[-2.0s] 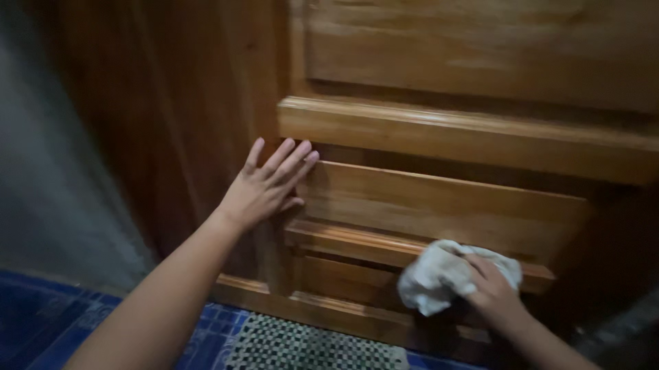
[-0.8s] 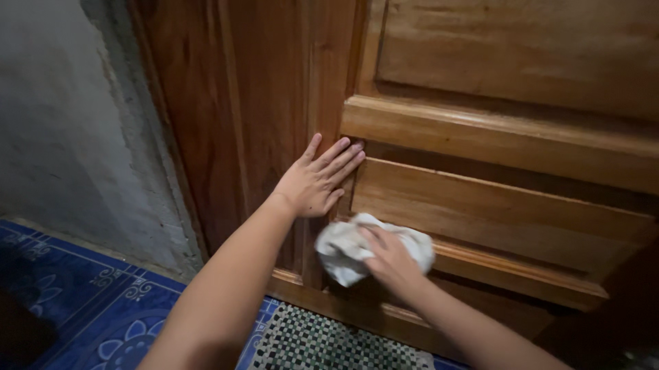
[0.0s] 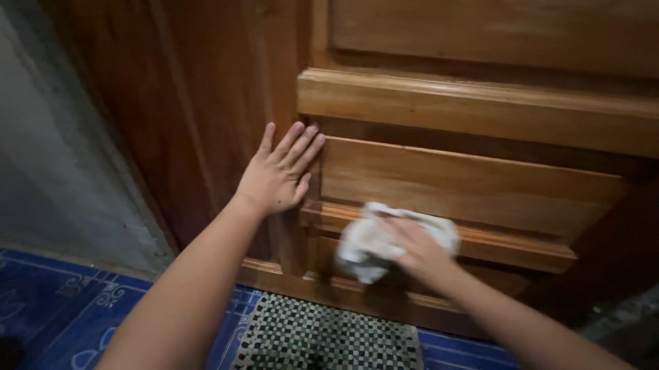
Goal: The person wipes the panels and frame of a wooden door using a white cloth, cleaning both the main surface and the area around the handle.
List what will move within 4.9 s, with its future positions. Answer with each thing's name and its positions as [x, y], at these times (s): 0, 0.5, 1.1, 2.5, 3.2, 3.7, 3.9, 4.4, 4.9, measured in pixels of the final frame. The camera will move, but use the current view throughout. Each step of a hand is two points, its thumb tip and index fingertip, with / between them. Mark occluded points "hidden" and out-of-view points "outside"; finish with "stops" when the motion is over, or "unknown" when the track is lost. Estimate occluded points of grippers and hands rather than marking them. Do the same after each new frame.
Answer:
white cloth: [389, 239] [425, 243] [469, 251] [578, 260] [480, 247] [581, 258] [559, 251] [581, 272] [517, 252]
left hand: [308, 175]/[319, 136] [307, 175]/[317, 134] [479, 206]/[504, 155] [466, 197]/[499, 156] [464, 196]/[497, 153] [460, 198]/[500, 154] [454, 199]/[498, 155] [457, 206]/[501, 155] [466, 211]/[498, 151]
right hand: [395, 254]/[381, 232] [438, 253]/[427, 242] [476, 267]/[461, 247] [591, 282]/[574, 254] [488, 258]/[477, 237] [577, 266]/[565, 243] [559, 269]/[545, 246] [584, 283]/[564, 261] [521, 265]/[512, 246]

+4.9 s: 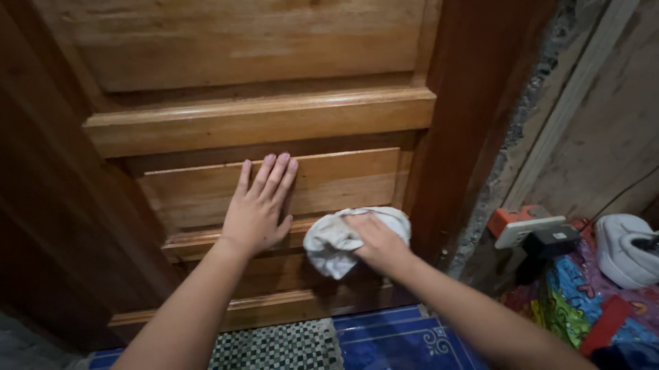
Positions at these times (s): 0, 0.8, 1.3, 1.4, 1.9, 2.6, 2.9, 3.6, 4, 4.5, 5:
white cloth: [348, 239] [397, 237] [317, 258] [356, 257] [388, 253] [250, 270] [379, 267] [229, 300] [244, 314] [341, 310] [234, 322]
left hand: [291, 217]/[292, 161] [283, 224]/[295, 169] [276, 211]/[293, 174] [274, 212]/[295, 178] [192, 242]/[156, 198] [182, 237]/[167, 204] [172, 241]/[173, 215] [173, 238]/[161, 211] stops
right hand: [353, 249]/[342, 235] [405, 247]/[390, 230] [322, 269]/[307, 257] [360, 268]/[346, 252] [381, 285]/[380, 251] [263, 287]/[239, 275] [384, 286]/[356, 276] [226, 322]/[213, 306] [238, 338]/[228, 321] [338, 335]/[337, 328] [226, 342]/[213, 328]

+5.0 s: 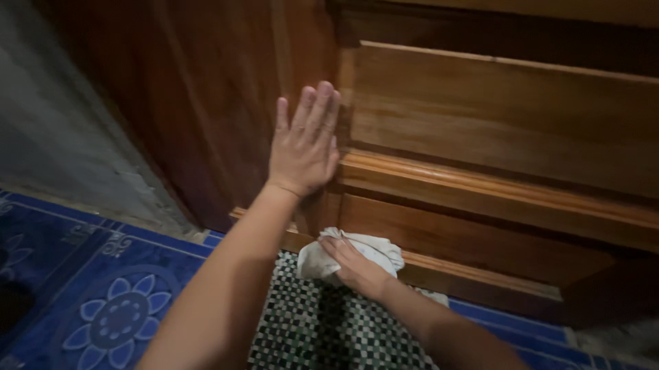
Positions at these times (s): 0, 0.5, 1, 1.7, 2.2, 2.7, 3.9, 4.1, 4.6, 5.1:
white cloth: [348, 256] [478, 294] [346, 259] [335, 257] [368, 269] [338, 257] [417, 281] [489, 297] [471, 300] [551, 319]
left hand: [333, 139]/[334, 95] [332, 140]/[335, 97] [330, 143]/[333, 100] [331, 144]/[335, 102] [330, 143]/[335, 101] [329, 144]/[334, 103] [313, 142]/[309, 97] [314, 144]/[308, 97] [533, 228]/[541, 168] [511, 229]/[533, 168]
right hand: [336, 273]/[325, 253] [472, 315]/[447, 300] [337, 274]/[329, 248] [331, 272]/[320, 249] [367, 282]/[354, 269] [333, 275]/[332, 269] [418, 297]/[404, 281] [485, 312]/[470, 287] [472, 318]/[465, 309] [540, 338]/[523, 315]

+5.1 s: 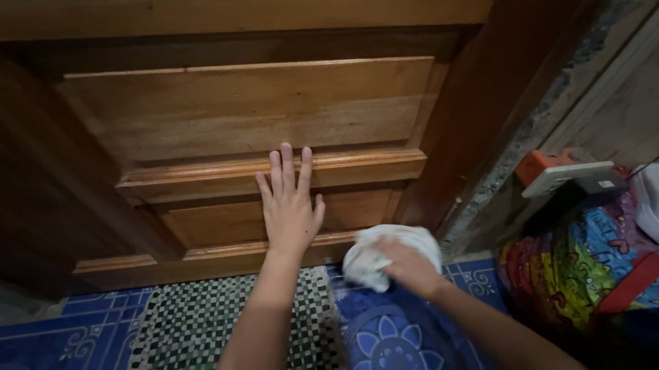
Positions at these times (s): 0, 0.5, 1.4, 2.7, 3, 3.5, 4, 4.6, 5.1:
white cloth: [389, 255] [405, 248] [407, 253] [397, 260] [398, 258] [376, 264] [374, 264] [371, 260] [380, 243]
right hand: [385, 272]/[371, 260] [397, 265]/[392, 254] [398, 262]/[393, 256] [395, 270]/[387, 258] [396, 268]/[384, 254] [381, 277]/[365, 263] [380, 276]/[367, 262] [375, 285]/[373, 278] [393, 256]/[387, 248]

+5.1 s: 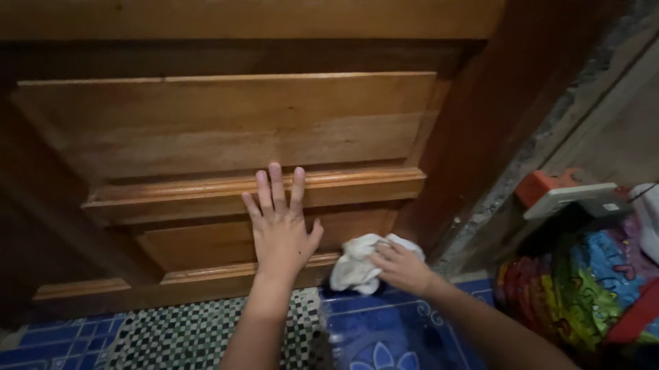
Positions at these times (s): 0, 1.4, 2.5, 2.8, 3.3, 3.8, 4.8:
white cloth: [372, 261] [400, 267] [401, 270] [360, 265] [398, 265] [402, 263] [391, 269]
right hand: [386, 276]/[379, 267] [402, 278]/[399, 269] [398, 283]/[398, 277] [361, 281]/[356, 270] [396, 278]/[394, 266] [401, 276]/[395, 264] [395, 281]/[388, 262]

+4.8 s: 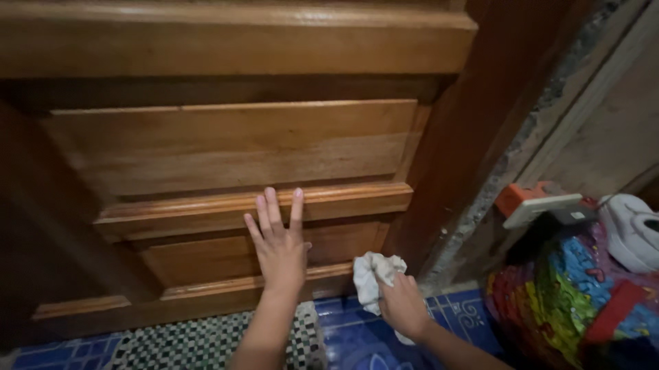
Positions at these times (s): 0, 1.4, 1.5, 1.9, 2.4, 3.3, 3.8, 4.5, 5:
white cloth: [380, 285] [341, 242] [362, 237] [476, 152] [408, 250] [357, 219] [394, 217] [417, 220] [465, 110]
left hand: [311, 242]/[299, 193] [207, 250]/[158, 218] [209, 250]/[157, 218] [276, 233]/[241, 197] [314, 229]/[300, 178] [281, 264]/[286, 213] [269, 275]/[266, 219] [319, 262]/[308, 208] [321, 263]/[318, 210]
right hand: [385, 296]/[377, 278] [347, 251]/[329, 244] [370, 246]/[352, 233] [420, 172]/[455, 141] [407, 265]/[404, 236] [353, 235]/[354, 236] [386, 226]/[391, 212] [406, 227]/[409, 223] [435, 144]/[504, 113]

